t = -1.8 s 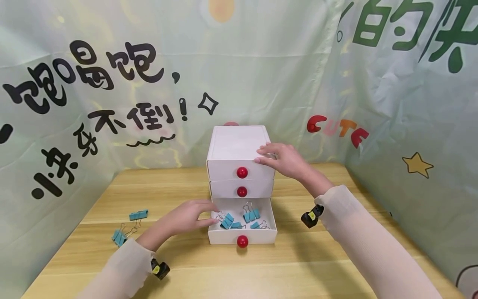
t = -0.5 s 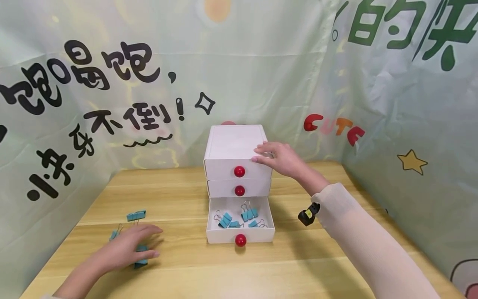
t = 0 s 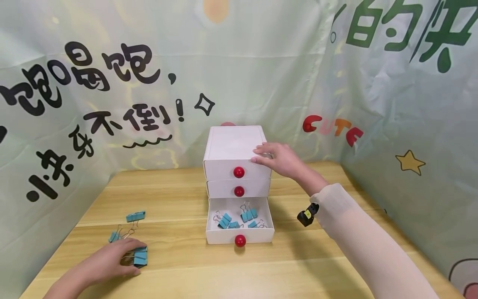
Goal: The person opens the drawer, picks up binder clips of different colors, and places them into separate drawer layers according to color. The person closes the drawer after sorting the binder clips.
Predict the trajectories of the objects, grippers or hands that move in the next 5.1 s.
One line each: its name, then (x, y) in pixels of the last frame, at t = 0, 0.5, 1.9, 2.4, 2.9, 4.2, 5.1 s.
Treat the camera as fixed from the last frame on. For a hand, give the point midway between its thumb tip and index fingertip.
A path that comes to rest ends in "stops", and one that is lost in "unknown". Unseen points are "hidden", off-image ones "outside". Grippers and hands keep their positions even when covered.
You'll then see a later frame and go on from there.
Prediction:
teal binder clip: (140, 257) (147, 249) (203, 219) (219, 212) (230, 214) stops
left hand: (146, 262) (154, 253) (210, 221) (225, 214) (236, 216) (204, 210) (154, 211)

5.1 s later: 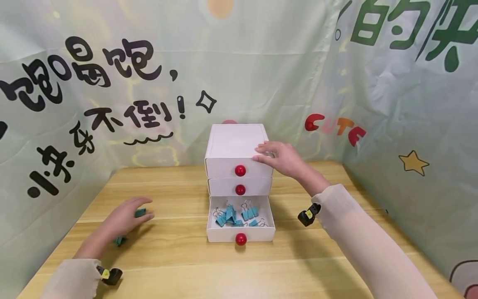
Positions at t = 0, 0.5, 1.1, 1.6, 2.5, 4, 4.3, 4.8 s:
teal binder clip: (139, 213) (137, 213) (143, 214) (149, 212) (183, 203) (237, 210) (239, 212) (239, 217)
left hand: (155, 209) (144, 214) (147, 216) (153, 214) (188, 204) (244, 214) (242, 215) (221, 216)

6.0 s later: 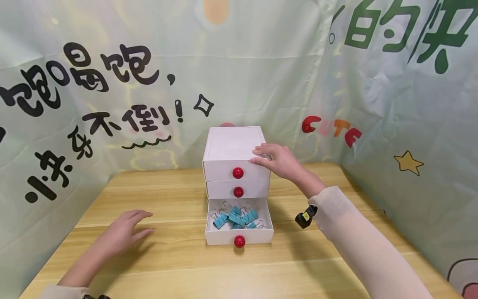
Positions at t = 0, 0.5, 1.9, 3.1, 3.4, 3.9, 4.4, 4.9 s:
teal binder clip: hidden hidden (136, 227) (197, 210) (211, 213) (221, 214) (221, 219) hidden
left hand: (155, 224) (138, 229) (148, 224) (208, 208) (220, 210) (232, 213) (234, 222) (234, 235)

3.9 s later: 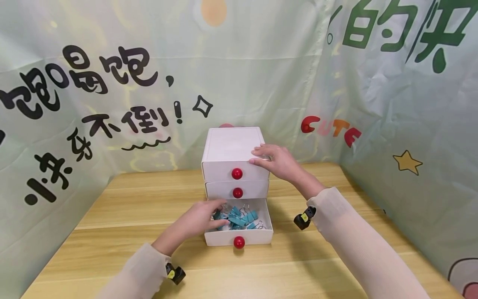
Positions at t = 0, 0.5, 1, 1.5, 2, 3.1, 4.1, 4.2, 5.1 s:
white drawer with red knob: (239, 226) (239, 226) (239, 226) (239, 226) (239, 226) (239, 223) (238, 223) (237, 223) (238, 208)
left hand: (231, 214) (233, 222) (233, 236) (238, 255) (242, 256) (245, 239) (245, 237) (245, 236) (244, 219)

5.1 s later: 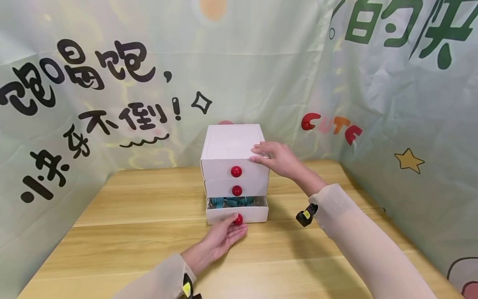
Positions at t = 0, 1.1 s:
left hand: (243, 217) (241, 207)

